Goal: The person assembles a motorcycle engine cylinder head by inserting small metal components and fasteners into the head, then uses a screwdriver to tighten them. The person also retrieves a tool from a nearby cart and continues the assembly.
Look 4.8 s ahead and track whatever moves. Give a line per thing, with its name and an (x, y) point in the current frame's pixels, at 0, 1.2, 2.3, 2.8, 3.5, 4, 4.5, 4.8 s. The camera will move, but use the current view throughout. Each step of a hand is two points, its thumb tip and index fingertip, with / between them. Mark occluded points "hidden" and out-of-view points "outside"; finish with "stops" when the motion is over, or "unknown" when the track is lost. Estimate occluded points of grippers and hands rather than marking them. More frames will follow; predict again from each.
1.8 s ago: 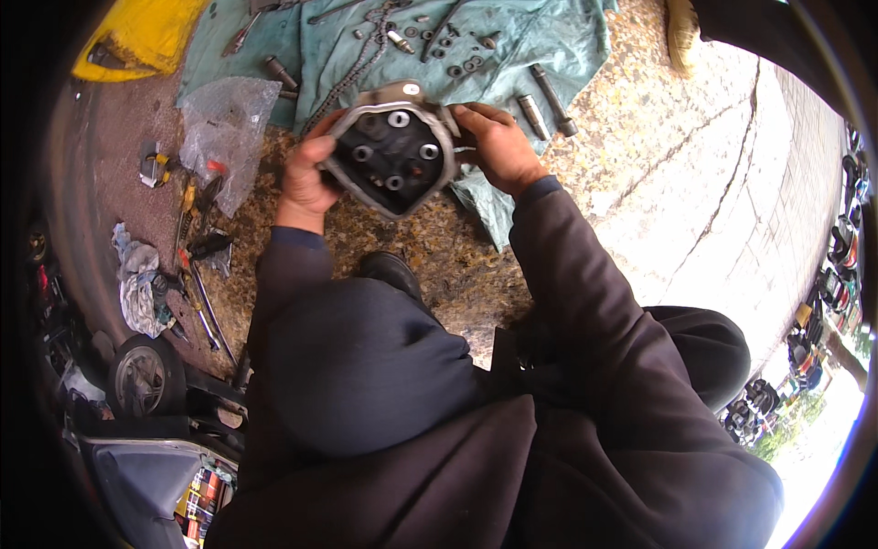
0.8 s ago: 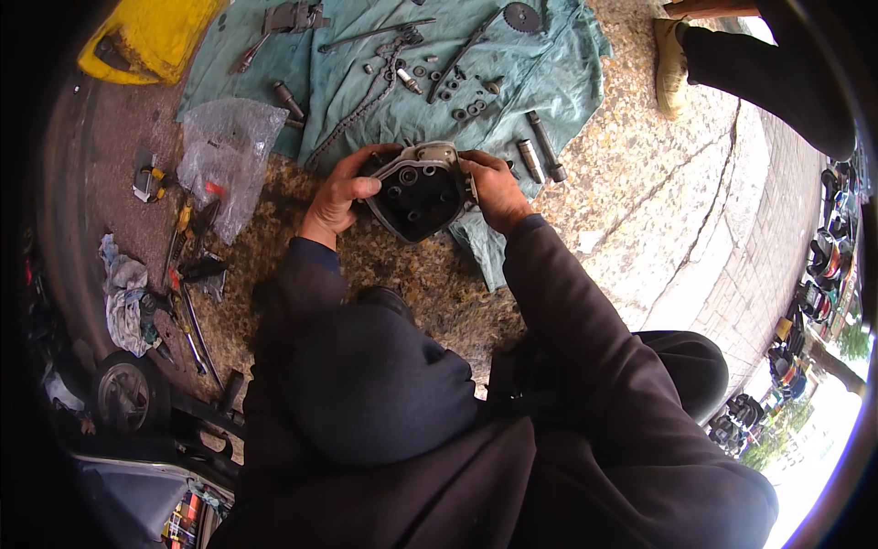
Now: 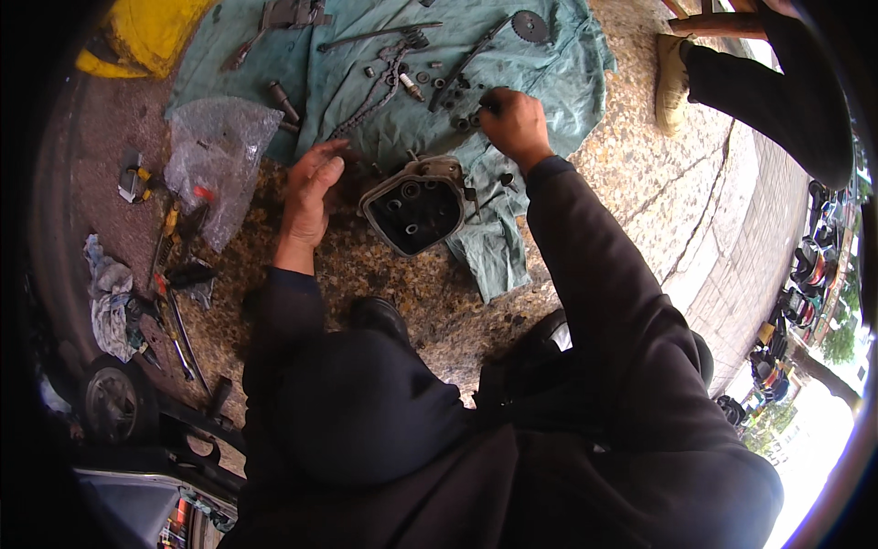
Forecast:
dark cylindrical valve spring: hidden (366, 124) (380, 120) (370, 124) (345, 144) (337, 144) (360, 141) (379, 158)
small round spring retainer: hidden hidden (390, 114) (378, 111) (355, 120) (345, 124) (368, 121) (387, 131)
left hand: (335, 160)/(349, 143) (364, 87)/(369, 102) (384, 118)/(388, 121) (365, 114)/(369, 120) (337, 120)/(343, 114) (324, 117)/(335, 132) (346, 116)/(354, 126) (376, 127)/(378, 137)
right hand: (485, 109)/(484, 101) (494, 94)/(489, 90) (400, 127)/(403, 118) (388, 123)/(392, 122) (477, 75)/(474, 68) (489, 91)/(485, 83) (414, 115)/(414, 110) (401, 138)/(404, 127)

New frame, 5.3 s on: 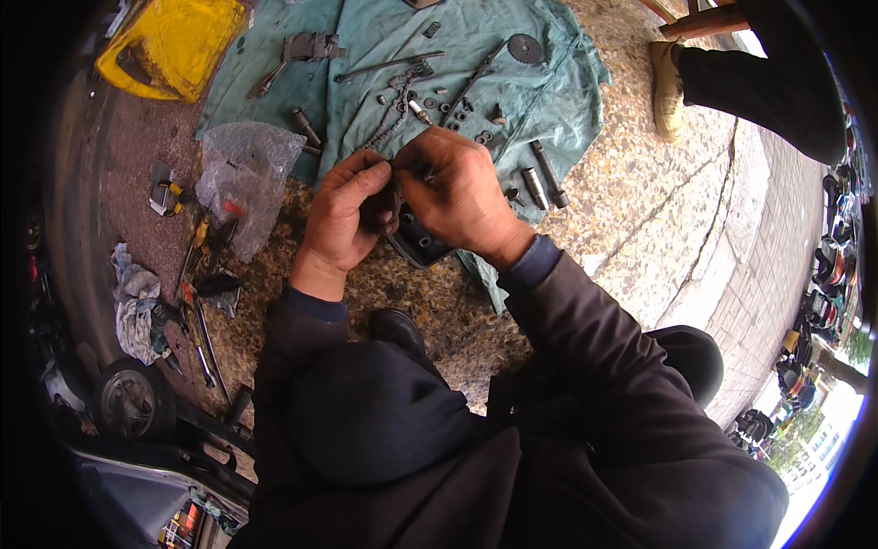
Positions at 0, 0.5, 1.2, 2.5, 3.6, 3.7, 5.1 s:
motorcycle cylinder head: (418, 242) (418, 242) (418, 242) (418, 242) (418, 242) (418, 242) (430, 222)
dark cylindrical valve spring: (386, 192) (386, 190) (390, 192) (355, 176) hidden hidden hidden
left hand: (383, 164)/(385, 172) (376, 164)/(389, 158) (381, 163)/(389, 172) (374, 168)/(363, 164) (380, 197)/(358, 186) (383, 197)/(361, 185) (416, 216)/(368, 219)
right hand: (409, 177)/(409, 169) (411, 174)/(411, 171) (410, 187)/(403, 173) (431, 193)/(438, 189) (424, 218)/(444, 205) (425, 219)/(444, 205) (453, 209)/(491, 189)

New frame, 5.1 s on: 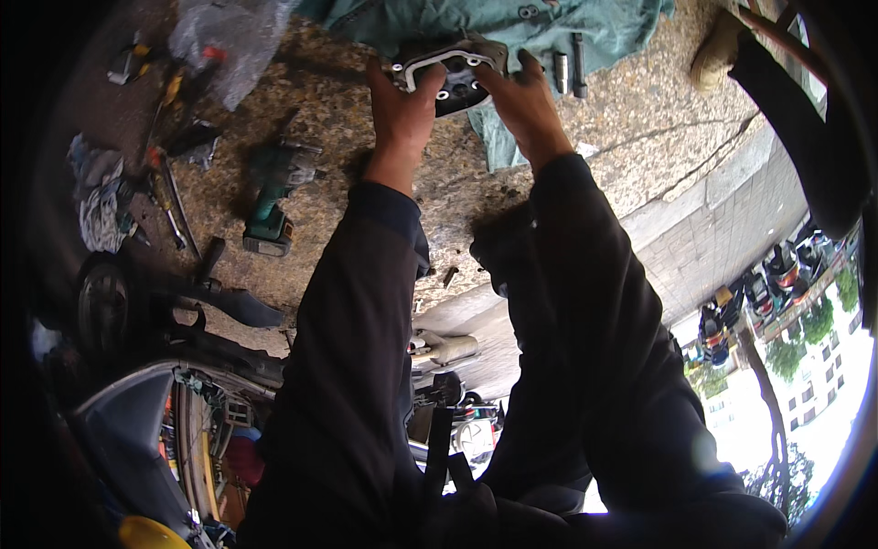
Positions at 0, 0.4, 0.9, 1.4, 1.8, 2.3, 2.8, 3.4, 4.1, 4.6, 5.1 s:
motorcycle cylinder head: (451, 77) (407, 78) stops
left hand: (439, 69)/(377, 60) (269, 240)/(253, 230) (92, 454)/(93, 445) unknown
right hand: (480, 71)/(517, 58) (609, 210)/(637, 185) unknown

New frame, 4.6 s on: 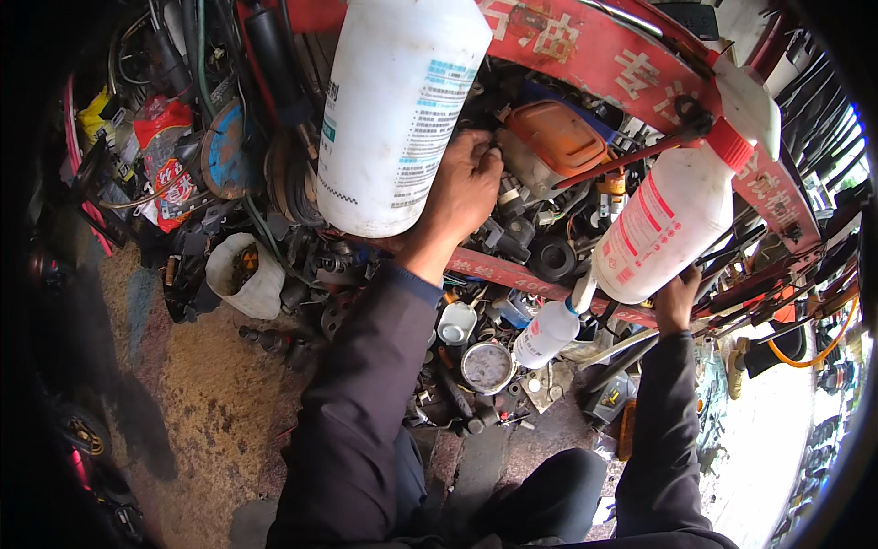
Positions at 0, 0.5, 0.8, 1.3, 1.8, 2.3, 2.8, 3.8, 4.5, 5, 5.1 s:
left hand: (496, 149)/(488, 136) (584, 115)/(577, 112) (558, 127)/(539, 124) (593, 104)/(591, 75) (534, 59)/(527, 30) (530, 58)/(525, 34) (457, 54)/(453, 42) outside unknown
right hand: (668, 251)/(665, 243) (669, 248)/(662, 240) (661, 250)/(655, 244) (654, 258)/(653, 244) (654, 261)/(656, 242) (648, 264)/(652, 252) (653, 257)/(651, 254) unknown

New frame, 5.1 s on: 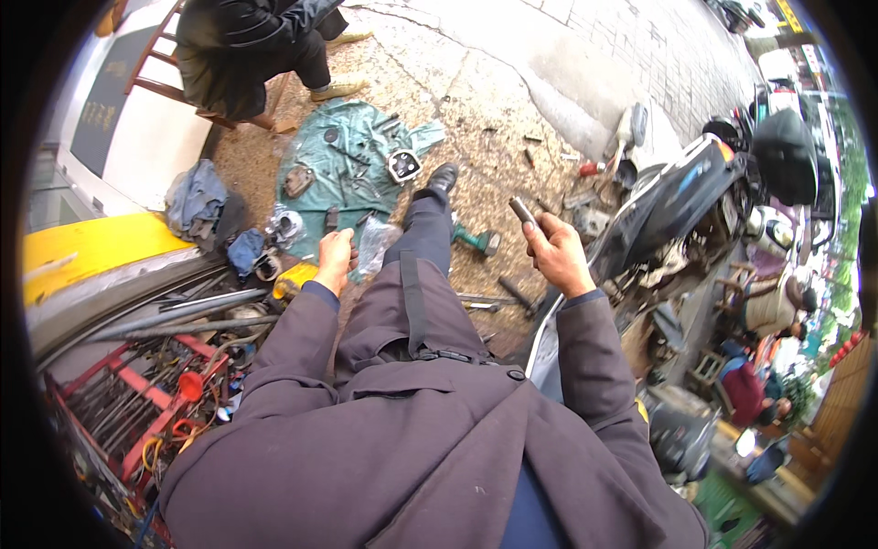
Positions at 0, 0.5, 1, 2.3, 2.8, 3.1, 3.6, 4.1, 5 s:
thick gray metal rod tool: (524, 214) (536, 65) (450, 55) (390, 165) stops
left hand: (350, 229)/(352, 236) (370, 137)/(374, 148) (417, 233)/(425, 229) (413, 182)/(403, 169) (411, 181)/(403, 168) stops
right hand: (526, 228)/(528, 233) (542, 75)/(543, 81) (458, 55)/(454, 55) (386, 161)/(385, 160) stops

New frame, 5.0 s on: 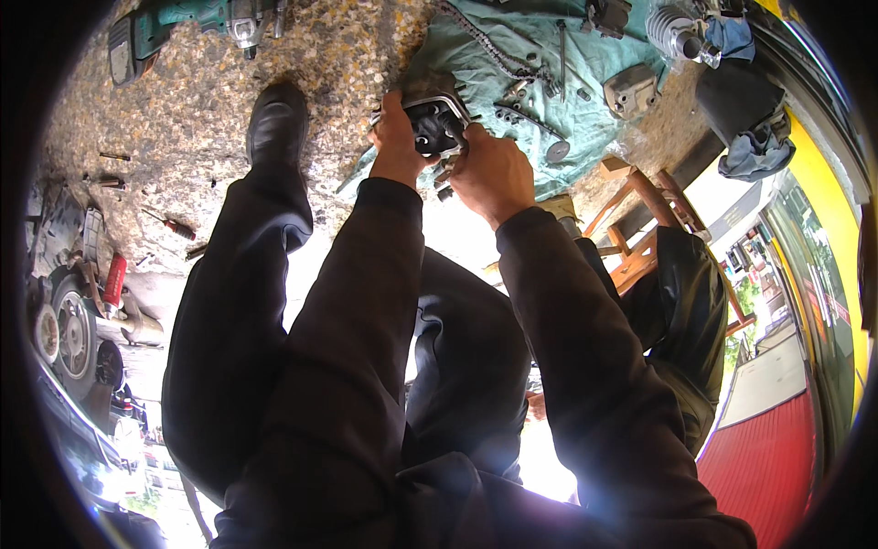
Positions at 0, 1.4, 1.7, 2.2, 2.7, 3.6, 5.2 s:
motorcycle cylinder head: (432, 124) (435, 123) (437, 125) (442, 132) (460, 181) stops
thick gray metal rod tool: (457, 135) (484, 141) (471, 145) (506, 139) (465, 158) (472, 165) (472, 165)
left hand: (394, 94)/(410, 104) (394, 90)/(420, 96) (394, 86)/(422, 92) (391, 84)/(408, 102) (421, 44)/(398, 41) (440, 63)/(416, 47) (516, 152)/(520, 142)
right hand: (468, 155)/(472, 146) (493, 159)/(494, 145) (481, 159)/(481, 146) (501, 152)/(507, 149) (474, 154)/(483, 147) (490, 126)/(496, 120) (537, 170)/(533, 158)

